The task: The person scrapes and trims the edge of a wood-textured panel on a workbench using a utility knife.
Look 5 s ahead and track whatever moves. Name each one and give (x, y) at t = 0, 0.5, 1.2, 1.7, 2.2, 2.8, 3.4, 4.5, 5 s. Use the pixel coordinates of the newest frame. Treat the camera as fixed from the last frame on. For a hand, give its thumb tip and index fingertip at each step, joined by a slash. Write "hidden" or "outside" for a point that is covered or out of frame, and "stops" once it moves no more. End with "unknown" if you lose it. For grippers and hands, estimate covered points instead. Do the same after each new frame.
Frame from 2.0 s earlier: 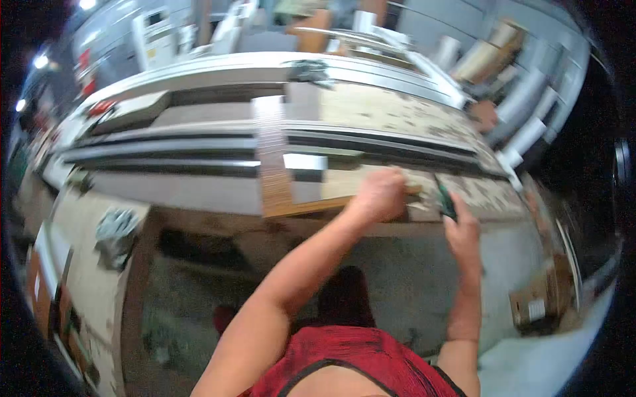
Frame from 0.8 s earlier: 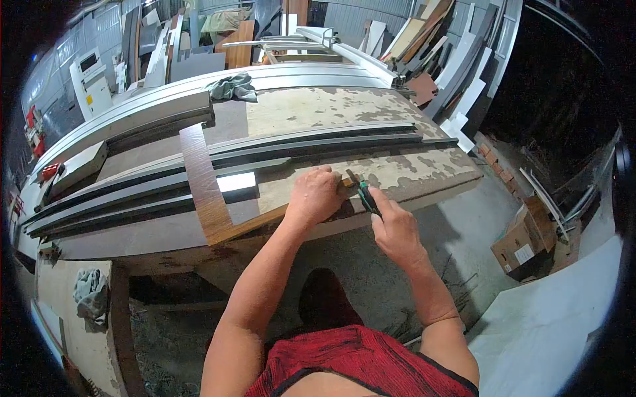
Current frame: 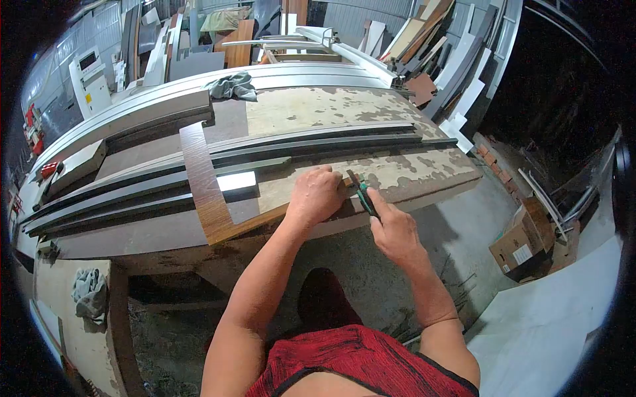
right hand: (375, 220)/(374, 191) (369, 209)/(368, 181) (373, 220)/(373, 191) (373, 218)/(372, 189) (373, 215)/(371, 186) (379, 222)/(377, 194) stops

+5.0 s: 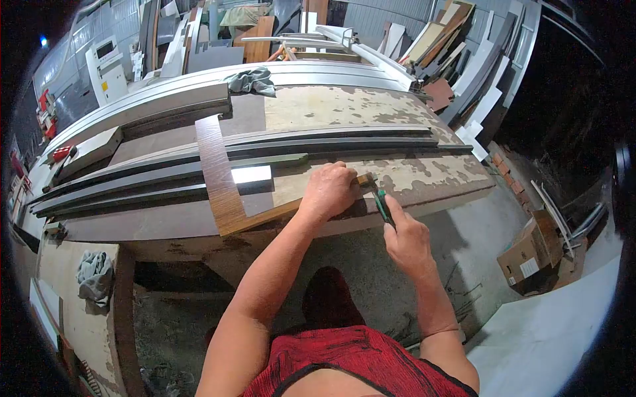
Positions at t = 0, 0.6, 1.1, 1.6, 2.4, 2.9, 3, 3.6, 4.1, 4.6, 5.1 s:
green and black utility knife: (382, 201) (382, 199) (381, 201) (381, 201) (375, 188) (375, 191) (373, 189) (371, 186) (373, 186) (374, 188) (376, 192)
right hand: (389, 225)/(390, 196) (389, 221)/(391, 191) (388, 226)/(391, 194) (389, 225)/(390, 196) (382, 208)/(382, 180) (382, 215)/(384, 186) (380, 211)/(382, 181) (378, 208)/(380, 178) (380, 209)/(382, 181) stops

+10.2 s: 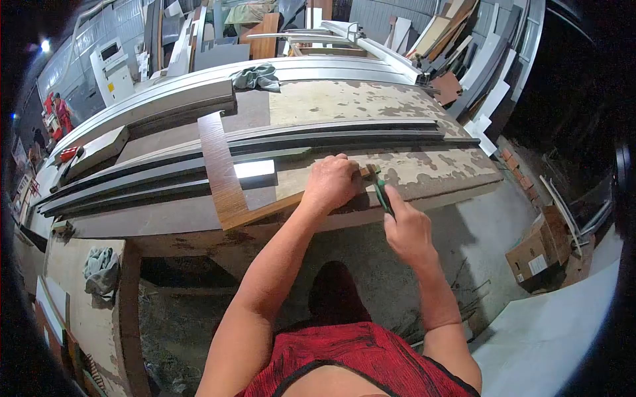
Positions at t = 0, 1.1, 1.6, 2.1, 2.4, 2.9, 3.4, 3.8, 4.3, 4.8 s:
L-shaped wood-grain panel: (236, 216) (235, 216) (236, 215) (235, 215) (236, 215) (235, 213) (236, 212) (230, 197) (247, 215) (211, 182)
green and black utility knife: (382, 193) (386, 197) (388, 203) (383, 152) (380, 152) (377, 154) (377, 156) (376, 155) (375, 157) (399, 147)
left hand: (356, 181)/(353, 171) (355, 179)/(353, 171) (357, 180)/(352, 173) (358, 182)/(351, 173) (362, 170)/(359, 158) (213, 143)/(187, 123) (232, 166)/(199, 145) (216, 158)/(212, 154) (227, 162)/(226, 156) (170, 111)/(170, 104)
right hand: (390, 216)/(391, 187) (392, 219)/(395, 188) (397, 225)/(398, 194) (381, 161)/(383, 143) (379, 161)/(380, 142) (379, 162)/(377, 147) (379, 164)/(378, 148) (379, 164)/(378, 148) (379, 165)/(377, 149) (400, 154)/(401, 142)

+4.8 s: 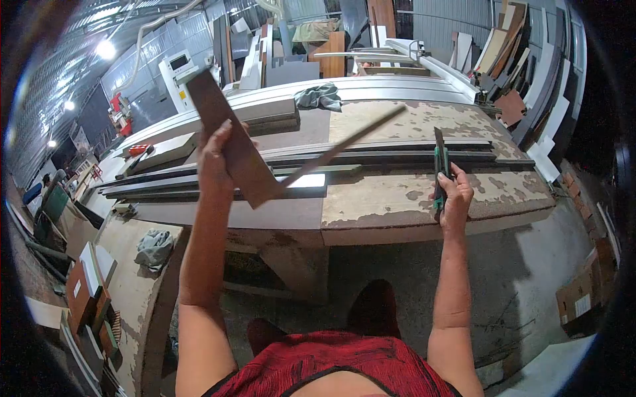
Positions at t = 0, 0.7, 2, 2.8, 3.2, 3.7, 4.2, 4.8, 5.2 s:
L-shaped wood-grain panel: (261, 187) (248, 160) (256, 171) (255, 174) stops
green and black utility knife: (441, 167) (431, 168) (427, 170) (428, 169) (427, 170) stops
left hand: (228, 126)/(229, 120) (289, 150)/(310, 139) (321, 172)/(315, 149) (320, 171)/(314, 148) (320, 172)/(315, 147) (319, 173)/(312, 145) (319, 175)/(311, 148) (320, 174)/(303, 150) (319, 175)/(304, 149)
right hand: (442, 174)/(445, 162) (433, 178)/(436, 165) stops

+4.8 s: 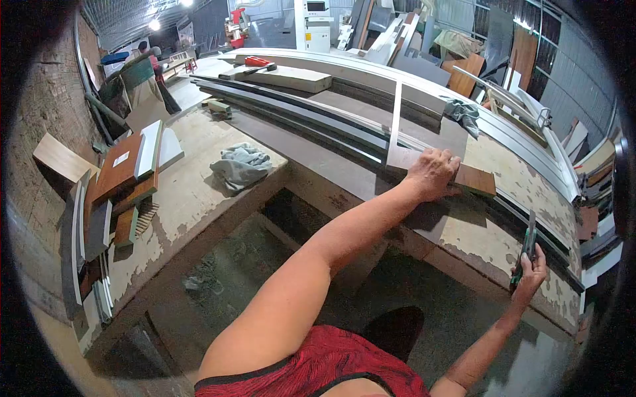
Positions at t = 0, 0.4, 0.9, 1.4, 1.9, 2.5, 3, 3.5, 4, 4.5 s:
L-shaped wood-grain panel: (399, 156) (398, 157) (395, 154) (421, 124) (430, 173) (432, 187) (428, 193) stops
left hand: (456, 192)/(454, 162) (456, 194)/(456, 161) (462, 181)/(459, 143) (448, 156)/(435, 111) (382, 108)/(414, 114) (398, 114)/(425, 126) (403, 114)/(428, 127) (416, 114)/(433, 128) (434, 125)/(444, 137) (441, 145)/(447, 152)

